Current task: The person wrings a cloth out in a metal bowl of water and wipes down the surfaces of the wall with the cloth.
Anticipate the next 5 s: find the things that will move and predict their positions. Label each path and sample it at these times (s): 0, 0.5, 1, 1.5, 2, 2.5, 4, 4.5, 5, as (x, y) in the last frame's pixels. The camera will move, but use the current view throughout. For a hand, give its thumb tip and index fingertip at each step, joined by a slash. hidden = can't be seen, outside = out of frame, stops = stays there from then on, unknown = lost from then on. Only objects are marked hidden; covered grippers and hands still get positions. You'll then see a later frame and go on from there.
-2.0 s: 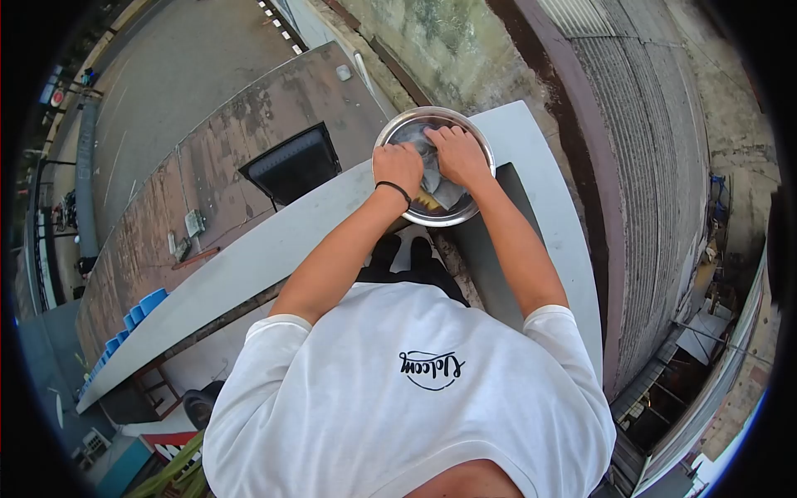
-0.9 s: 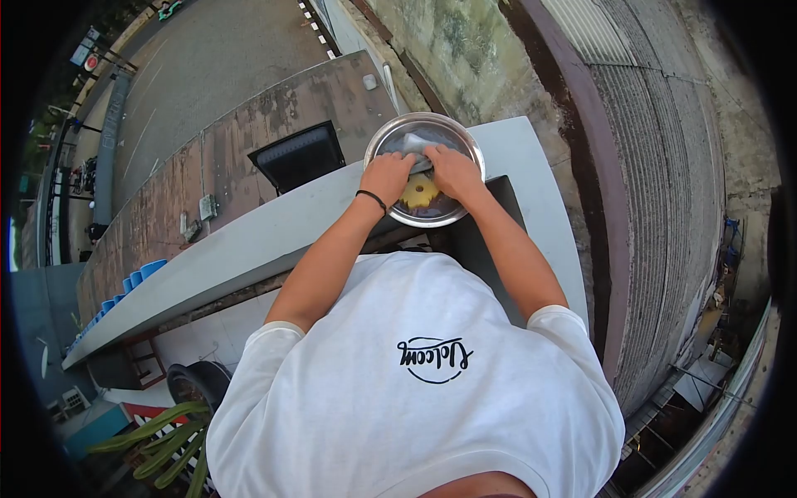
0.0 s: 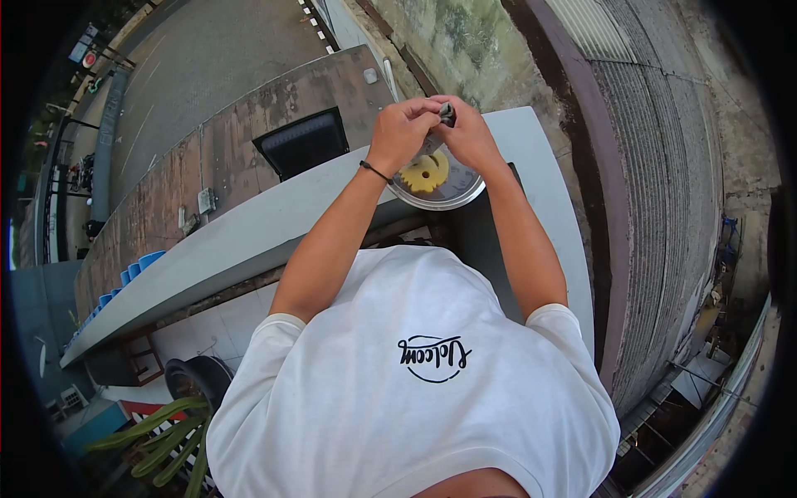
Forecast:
grey cleaning cloth: (442, 121) (430, 134) (440, 148) (444, 142) (451, 123) (431, 136) (445, 140) (443, 141) (445, 135)
left hand: (438, 116)/(431, 112) (429, 127)/(429, 113) (433, 121)/(427, 115) (404, 119)/(396, 114) unknown
right hand: (433, 124)/(437, 108) (454, 127)/(448, 131) (448, 117)/(433, 126) (442, 100)/(447, 126) (443, 64)/(457, 99) (438, 126)/(438, 124) (451, 136)/(455, 138) (457, 165)/(454, 154) (473, 146)/(467, 140)

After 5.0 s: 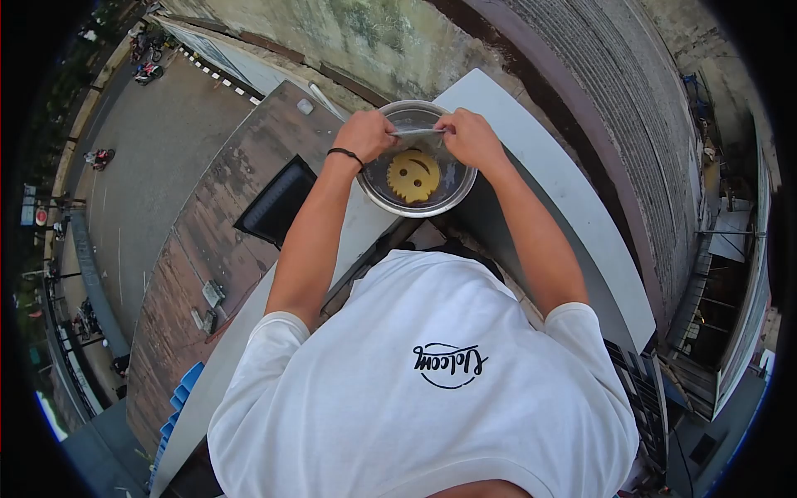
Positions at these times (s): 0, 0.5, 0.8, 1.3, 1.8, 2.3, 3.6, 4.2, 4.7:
grey cleaning cloth: (417, 134) (409, 132) (417, 123) (404, 145) (439, 129) (403, 141) (561, 269) (534, 258) (544, 258)
left hand: (394, 140)/(393, 135) (404, 120)/(405, 117) (409, 129)/(400, 105) (401, 131)/(408, 121) (382, 126)/(396, 128) (386, 124)/(405, 127) (559, 263)/(564, 256) (542, 251)/(543, 249) (544, 244)/(551, 243)
right hand: (449, 133)/(440, 129) (428, 133)/(431, 130) (423, 131)/(428, 113) (434, 140)/(434, 144) (420, 112)/(418, 130) (390, 107)/(392, 130) (582, 273)/(584, 271) (552, 262)/(553, 262) (565, 259)/(572, 265)

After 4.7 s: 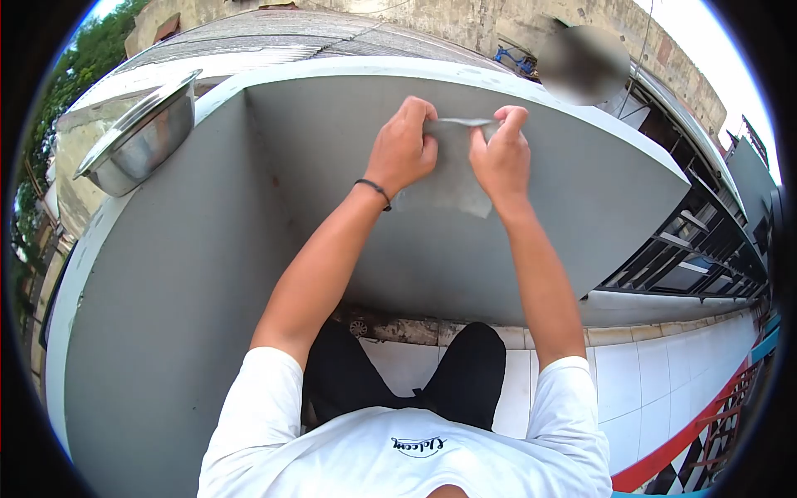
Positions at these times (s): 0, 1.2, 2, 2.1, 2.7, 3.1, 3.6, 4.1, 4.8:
grey cleaning cloth: (453, 159) (391, 85) (249, 117) (250, 120) (249, 123) (277, 198) (288, 210) (304, 250) (331, 295)
left hand: (429, 138)/(432, 117) (227, 219)/(193, 200) (144, 204)/(119, 193) (145, 206)/(120, 196) (148, 208)/(121, 196) (146, 211)/(127, 200) (144, 227)/(130, 221) (166, 217)/(146, 208) (141, 220)/(114, 217)
right hand: (478, 124)/(496, 119) (357, 96)/(404, 52) (263, 113)/(254, 90) (262, 119)/(253, 96) (262, 115)/(253, 92) (285, 188)/(279, 171) (296, 201)/(293, 189) (310, 246)/(305, 233) (337, 280)/(320, 280)

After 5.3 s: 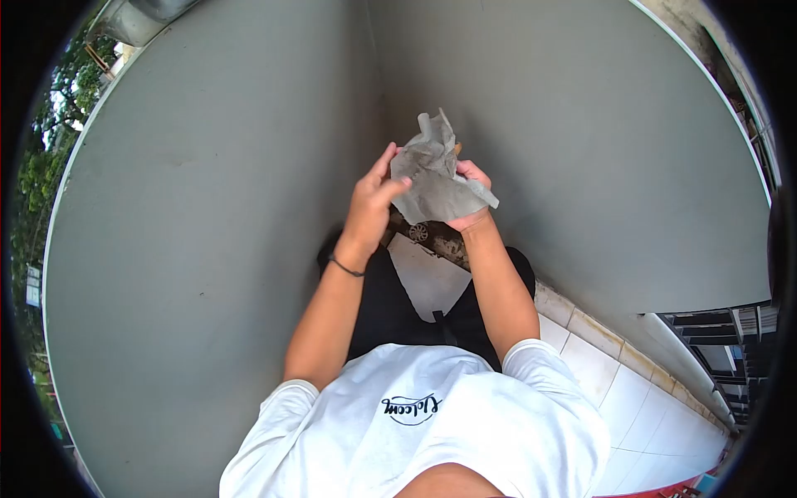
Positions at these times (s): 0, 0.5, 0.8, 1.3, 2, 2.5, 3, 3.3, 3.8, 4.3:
grey cleaning cloth: (437, 174) (415, 156) (429, 163) (410, 186) (395, 56) (398, 78) (406, 97) (448, 29) (413, 129) (413, 146)
left hand: (405, 178)/(396, 149) (394, 155)/(399, 134) (405, 161)/(403, 141) (382, 140)/(388, 91) (111, 54)/(97, 50) (70, 80)/(67, 80) outside/(133, 6) outside outside (213, 5)/outside
right hand: (458, 162)/(426, 153) (448, 157)/(429, 143) (457, 151)/(445, 135) (424, 168)/(415, 175) (368, 83)/(389, 47) (368, 106)/(390, 69) (417, 102)/(400, 112) (426, 35)/(429, 28) (409, 143)/(404, 126) (407, 164)/(404, 150)

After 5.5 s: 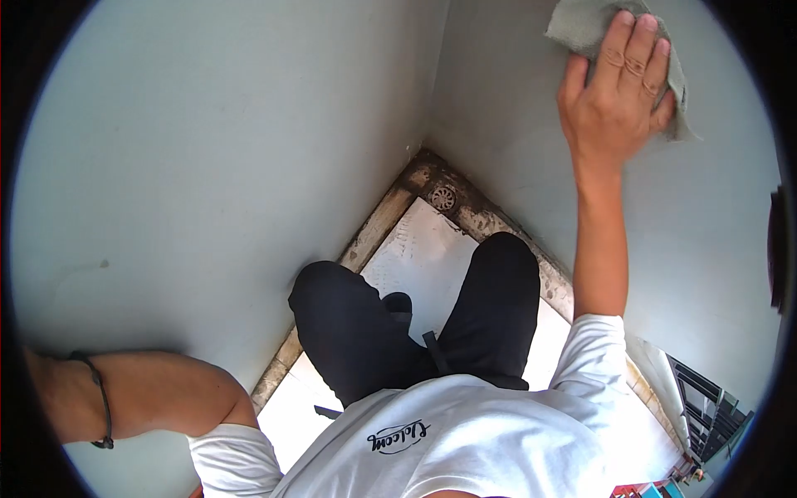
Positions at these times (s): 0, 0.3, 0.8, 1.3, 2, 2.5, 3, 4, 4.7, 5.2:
grey cleaning cloth: (604, 44) (449, 40) (440, 116) (445, 120) (424, 161) (430, 142) (433, 141) hidden hidden hidden
right hand: (585, 50)/(613, 15) (420, 60)/(444, 23) (428, 114)/(428, 111) (443, 95)/(430, 112) (417, 138)/(417, 133) (415, 153)/(417, 145) (417, 149)/(421, 139) unknown

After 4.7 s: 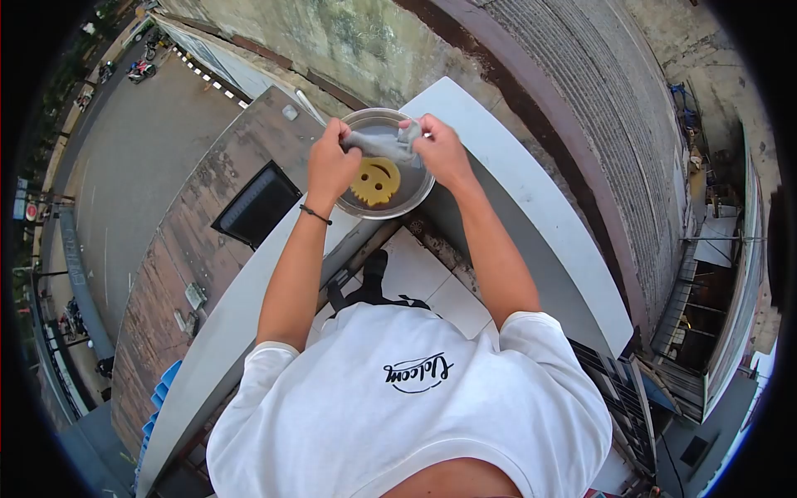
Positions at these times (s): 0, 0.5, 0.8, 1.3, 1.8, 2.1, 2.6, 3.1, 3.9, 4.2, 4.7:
left hand: (353, 149)/(348, 140) (370, 154)/(360, 148) (373, 153)/(356, 139) (346, 138)/(338, 136) (362, 152)/(363, 154) (360, 145)/(361, 146) (368, 118)/(363, 129) (375, 145)/(377, 134) (371, 158)/(387, 128) (373, 139)/(374, 133) (374, 140)/(370, 138)
right hand: (414, 144)/(405, 134) (387, 160)/(394, 154) (398, 150)/(397, 141) (408, 153)/(401, 132) (388, 166)/(392, 160) (395, 157)/(397, 146) (367, 142)/(379, 119) (389, 122)/(393, 112) (373, 164)/(378, 157) (377, 163)/(385, 153) (387, 146)/(391, 143)

